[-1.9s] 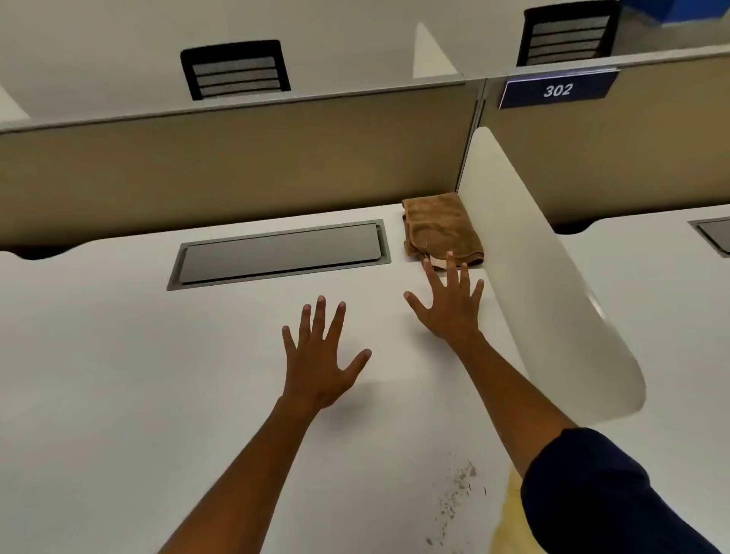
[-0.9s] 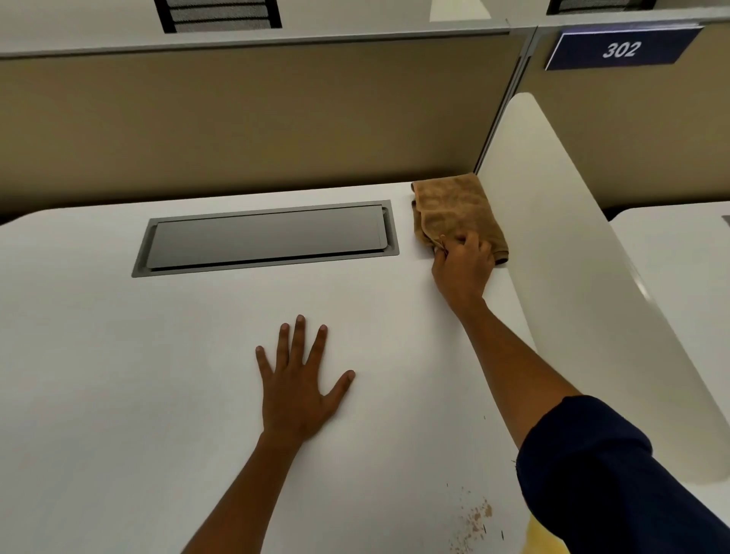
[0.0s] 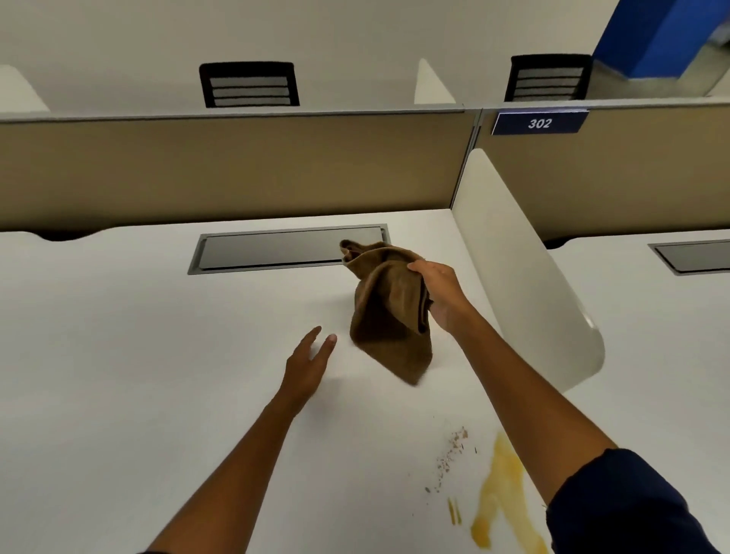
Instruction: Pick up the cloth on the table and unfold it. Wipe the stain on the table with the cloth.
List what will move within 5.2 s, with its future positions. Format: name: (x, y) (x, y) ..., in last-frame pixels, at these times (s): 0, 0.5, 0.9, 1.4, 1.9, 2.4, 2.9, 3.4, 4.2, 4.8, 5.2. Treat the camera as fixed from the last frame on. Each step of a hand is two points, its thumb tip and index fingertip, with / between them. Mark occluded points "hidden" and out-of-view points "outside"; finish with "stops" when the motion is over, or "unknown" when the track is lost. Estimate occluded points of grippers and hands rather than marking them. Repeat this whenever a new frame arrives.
brown cloth: (390, 306) (290, 424) outside outside outside outside (492, 300) (455, 382) (444, 409) (442, 410) (438, 407)
left hand: (334, 336)/(322, 325) (239, 398)/(253, 389) (182, 505)/(215, 444) outside/(248, 508) outside/(298, 470) (386, 505)/(365, 439) (434, 287)/(425, 264) (387, 413)/(386, 410) (432, 463)/(406, 450) (392, 442)/(357, 398) (367, 452)/(334, 412)
right hand: (409, 262)/(408, 263) (319, 366)/(308, 371) (276, 500)/(263, 513) outside (498, 510)/(465, 472) (583, 492)/(550, 480) (582, 268)/(561, 259) (488, 430)/(474, 425) (444, 412)/(442, 376) (405, 411)/(415, 362) (395, 401)/(408, 354)

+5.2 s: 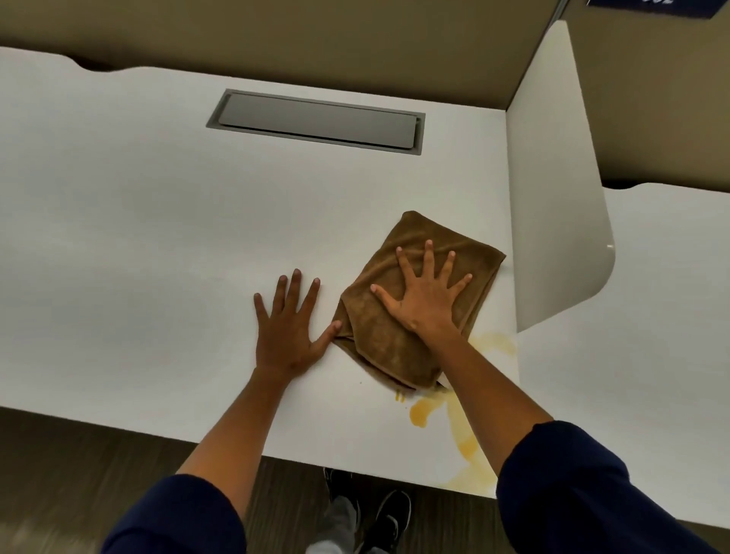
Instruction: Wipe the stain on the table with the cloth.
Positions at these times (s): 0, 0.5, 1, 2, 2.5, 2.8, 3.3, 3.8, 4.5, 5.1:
brown cloth: (415, 300) (415, 301) (408, 305) (414, 302) (382, 329) (357, 370) (356, 365) (374, 355) (363, 366) (391, 347)
left hand: (334, 321)/(314, 281) (329, 317)/(311, 279) (318, 350)/(312, 305) (317, 325)/(309, 284) (293, 342)/(293, 298) (286, 350)/(287, 303) (299, 339)/(308, 304) (325, 309)/(332, 280) (300, 318)/(302, 280) (304, 318)/(303, 282)
right hand: (374, 284)/(403, 247) (370, 288)/(403, 256) (348, 323)/(381, 299) (372, 300)/(387, 287) (348, 348)/(364, 338) (317, 397)/(334, 381) (299, 372)/(348, 336) (343, 345)/(356, 327) (330, 340)/(368, 320) (396, 316)/(406, 322)

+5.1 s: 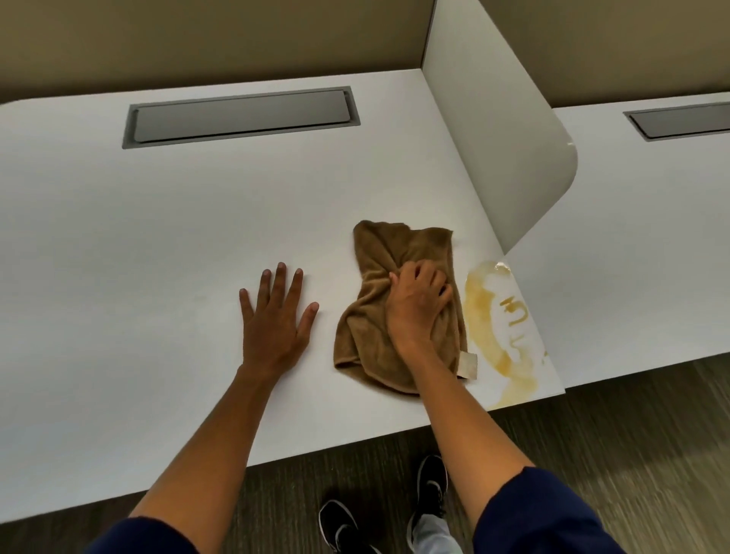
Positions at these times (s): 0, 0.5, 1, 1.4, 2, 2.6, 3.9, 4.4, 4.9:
brown cloth: (401, 306) (414, 302) (415, 350) (410, 368) (411, 356) (427, 245) (450, 379) (494, 382) (491, 367)
left hand: (312, 305)/(295, 272) (311, 305)/(297, 273) (315, 332)/(303, 293) (317, 332)/(304, 296) (324, 286)/(311, 254) (327, 276)/(318, 249) (331, 330)/(323, 298) (354, 321)/(344, 289) (370, 292)/(355, 264)
right hand: (396, 275)/(407, 278) (411, 266)/(427, 248) (407, 336)/(412, 316) (379, 375)/(399, 341) (388, 326)/(398, 329) (407, 215)/(420, 216) (414, 368)/(432, 366) (476, 371)/(486, 359) (449, 330)/(465, 326)

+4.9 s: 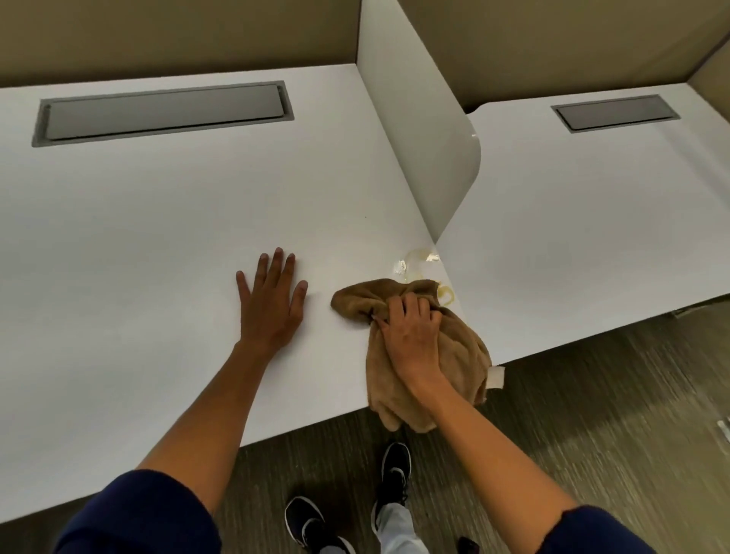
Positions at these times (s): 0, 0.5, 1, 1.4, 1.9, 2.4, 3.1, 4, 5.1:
brown cloth: (420, 348) (419, 274) (433, 307) (447, 351) (446, 327) (418, 285) (413, 352) (425, 291) (477, 357)
left hand: (300, 284)/(288, 257) (303, 280)/(292, 255) (303, 281)/(291, 256) (306, 289)/(293, 261) (312, 290)/(296, 260) (309, 288)/(297, 260) (340, 288)/(331, 256) (386, 271)/(364, 241) (397, 278)/(381, 247)
right hand: (381, 316)/(396, 312) (393, 241)/(405, 237) (432, 282)/(439, 265) (456, 343)/(465, 323) (443, 295)/(450, 273) (388, 255)/(391, 252) (384, 338)/(396, 325) (420, 256)/(425, 247) (483, 347)/(478, 336)

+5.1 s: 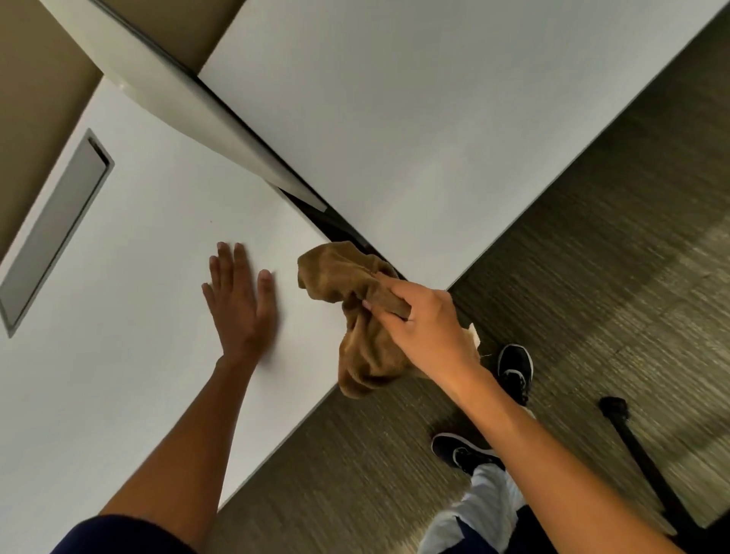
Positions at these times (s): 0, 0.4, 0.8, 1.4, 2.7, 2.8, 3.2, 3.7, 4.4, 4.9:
brown cloth: (371, 318) (349, 283) (329, 261) (367, 304) (371, 299) (381, 315) (450, 356) (445, 391) (415, 390) (390, 370)
left hand: (261, 273)/(236, 247) (262, 271)/(236, 245) (261, 271)/(235, 245) (262, 273)/(235, 248) (258, 272)/(235, 246) (258, 272)/(236, 246) (269, 274)/(235, 248) (290, 313)/(252, 266) (294, 341)/(263, 289) (293, 344)/(266, 291)
right hand: (367, 305)/(367, 287) (321, 229)/(324, 244) (301, 213)/(303, 222) (347, 262)/(348, 270) (347, 257)/(348, 270) (364, 270)/(364, 284) (441, 342)/(428, 347) (460, 381)/(438, 371) (429, 381)/(421, 368) (383, 363)/(377, 354)

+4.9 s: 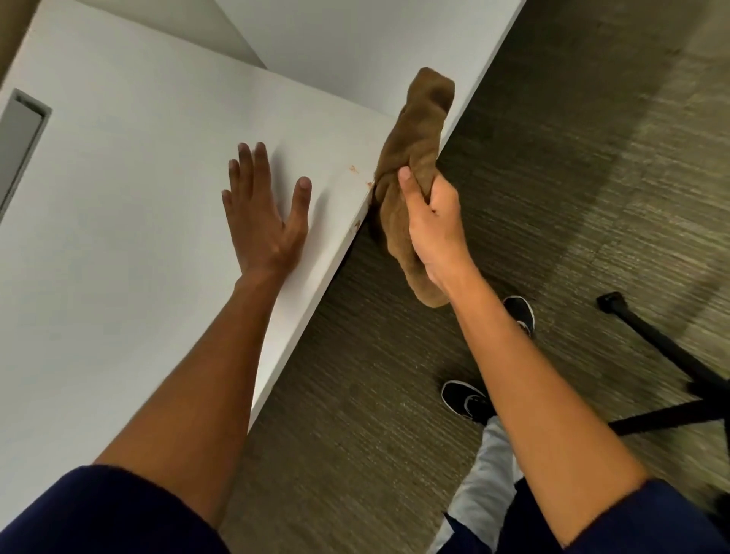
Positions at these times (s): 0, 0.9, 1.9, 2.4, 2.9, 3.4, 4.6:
brown cloth: (411, 183) (348, 266) (395, 150) (389, 169) (340, 247) (388, 153) (347, 107)
right hand: (403, 170)/(392, 173) (337, 294)/(333, 301) (398, 142)/(428, 116) (390, 170)/(390, 161) (325, 271)/(350, 237) (387, 152)/(408, 122) (299, 64)/(304, 81)

